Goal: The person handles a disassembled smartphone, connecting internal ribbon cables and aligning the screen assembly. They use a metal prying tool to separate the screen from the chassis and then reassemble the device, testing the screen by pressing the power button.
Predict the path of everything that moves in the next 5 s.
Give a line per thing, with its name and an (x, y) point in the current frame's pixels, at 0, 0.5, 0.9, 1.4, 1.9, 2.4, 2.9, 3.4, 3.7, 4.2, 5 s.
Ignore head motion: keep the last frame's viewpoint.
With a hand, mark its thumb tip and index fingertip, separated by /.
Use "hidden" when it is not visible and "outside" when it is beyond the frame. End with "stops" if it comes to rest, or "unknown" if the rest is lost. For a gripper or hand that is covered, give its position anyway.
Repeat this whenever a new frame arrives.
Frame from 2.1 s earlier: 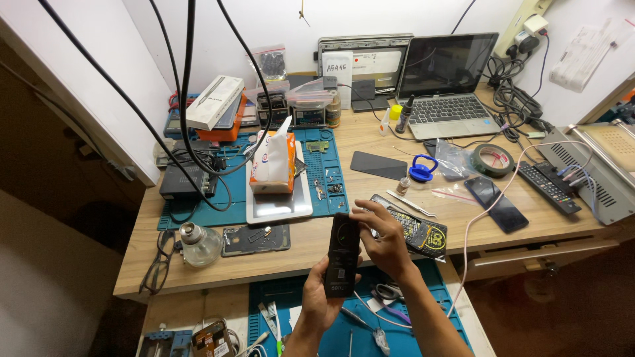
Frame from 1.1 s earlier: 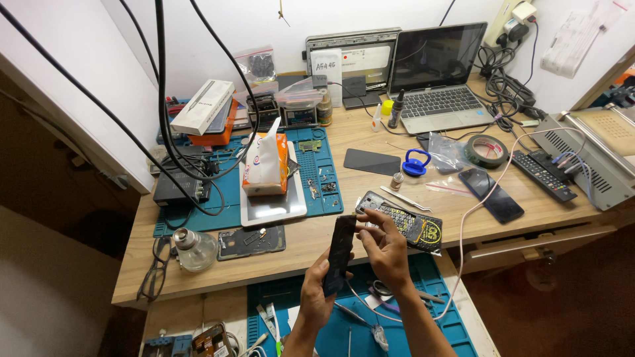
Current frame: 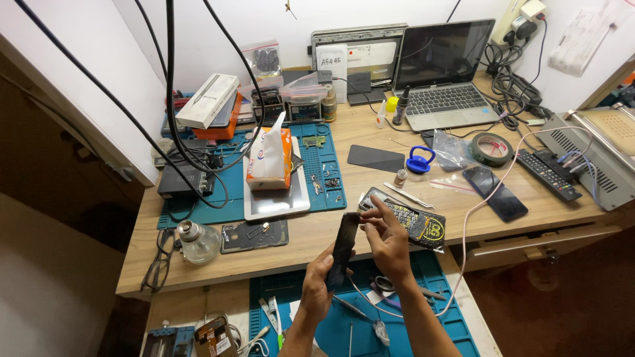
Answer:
right hand: (367, 225)/(370, 197) (374, 221)/(379, 188) (377, 222)/(379, 189) (374, 224)/(383, 191) (375, 224)/(385, 191) (379, 224)/(389, 185) (379, 223)/(385, 191) (357, 232)/(356, 214) (359, 232)/(356, 214) (359, 232)/(356, 216) (372, 223)/(361, 215)

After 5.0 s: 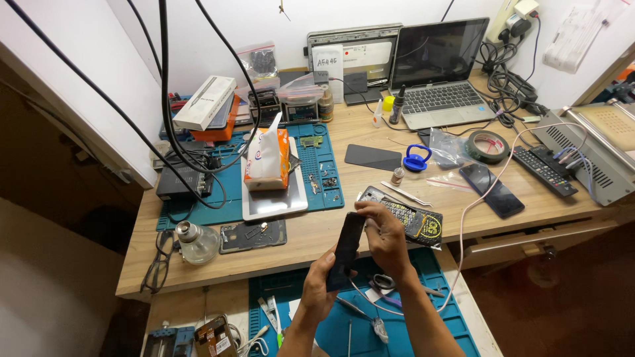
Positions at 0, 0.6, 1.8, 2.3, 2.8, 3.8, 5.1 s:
disassembled smartphone: (345, 252) (320, 239) (318, 243) (331, 234) (313, 257) (301, 256) (304, 254)
left hand: (332, 253)/(350, 238) (301, 244)/(327, 228) (304, 253)/(310, 228) (298, 247)/(298, 227) (281, 251)/(314, 233) (272, 254)/(288, 231) (274, 257)/(291, 233)
right hand: (369, 221)/(359, 214) (347, 247)/(342, 238) (323, 273)/(321, 240) (353, 252)/(331, 240) (340, 255)/(322, 254) (340, 262)/(325, 251) (317, 283)/(321, 244)

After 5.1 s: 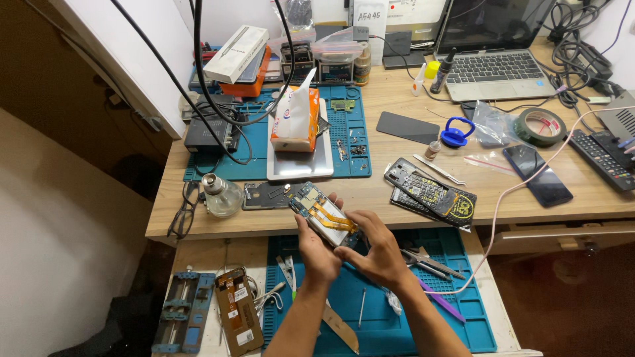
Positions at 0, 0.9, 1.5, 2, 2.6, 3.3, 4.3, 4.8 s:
disassembled smartphone: (325, 218) (350, 229) (354, 234) (357, 236) stops
left hand: (295, 217)/(314, 196) (324, 213)/(364, 210) (336, 212)/(371, 219) (339, 214)/(372, 216) (343, 216)/(373, 218) (346, 214)/(376, 222) (340, 213)/(374, 220) (342, 215)/(376, 217)
right hand: (336, 247)/(344, 210) (364, 222)/(362, 212) (366, 220)/(365, 214) (363, 222)/(363, 219) (365, 224)/(364, 220) (366, 226)/(365, 221) (362, 225)/(360, 216) (361, 225)/(363, 216)

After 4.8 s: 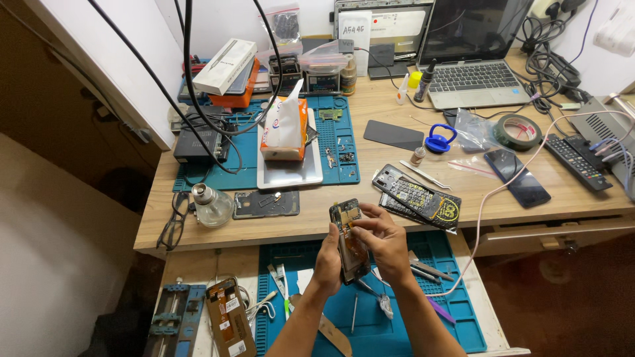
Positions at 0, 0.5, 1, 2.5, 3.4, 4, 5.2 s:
disassembled smartphone: (349, 240) (350, 241) (349, 243) (307, 228) (311, 228) (301, 228) (303, 229)
left hand: (332, 221)/(365, 222) (329, 222)/(363, 222) (329, 220)/(363, 228) (316, 223)/(296, 205) (318, 225)/(301, 208) (291, 220)/(291, 206) (285, 222)/(293, 206)
right hand: (351, 230)/(352, 222) (351, 231)/(353, 222) (352, 232)/(354, 224) (338, 240)/(338, 233) (339, 240)/(343, 235) (333, 252)/(342, 219) (336, 241)/(335, 244)

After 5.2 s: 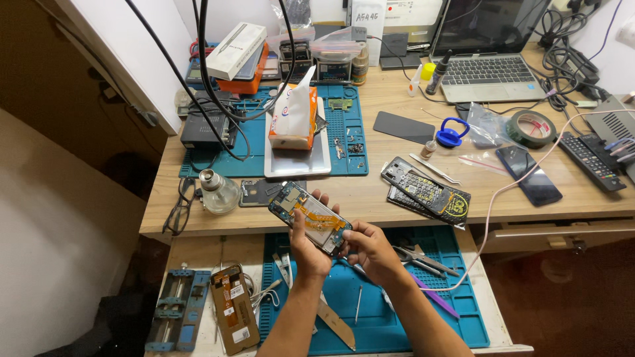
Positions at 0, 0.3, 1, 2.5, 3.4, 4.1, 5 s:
disassembled smartphone: (311, 219) (308, 218) (309, 218) (308, 218) (316, 214) (334, 207) (267, 195)
left hand: (293, 211)/(300, 195) (290, 212)/(298, 194) (295, 212)/(295, 196) (304, 212)/(296, 194) (318, 213)/(309, 190) (341, 220)/(329, 191) (270, 213)/(264, 179)
right hand: (343, 232)/(342, 235) (342, 229)/(342, 219) (335, 241)/(343, 209) (337, 241)/(343, 210) (360, 224)/(353, 215) (434, 261)/(431, 257) (350, 303)/(347, 299)

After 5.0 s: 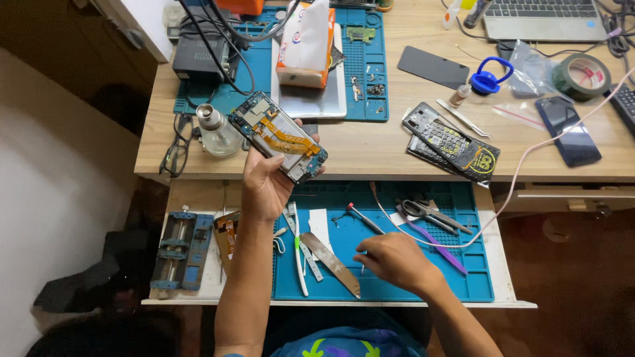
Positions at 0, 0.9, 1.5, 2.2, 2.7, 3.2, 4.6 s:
disassembled smartphone: (278, 138) (325, 158) (324, 161) stops
metal tweezers: (463, 119) (462, 115) (476, 161) (420, 183) (420, 180) (419, 185) (388, 206)
left hand: (282, 159)/(275, 118) (337, 187)/(328, 145) (352, 191)/(325, 149) (353, 190)/(330, 150) (355, 190)/(331, 151) (354, 190)/(330, 151) (337, 178)/(314, 148)
right hand: (360, 257)/(358, 252) (466, 125)/(466, 122) (451, 172)/(466, 152) (398, 185)/(399, 177) (399, 181)/(399, 174) (395, 186)/(397, 177) (362, 203)/(376, 174)

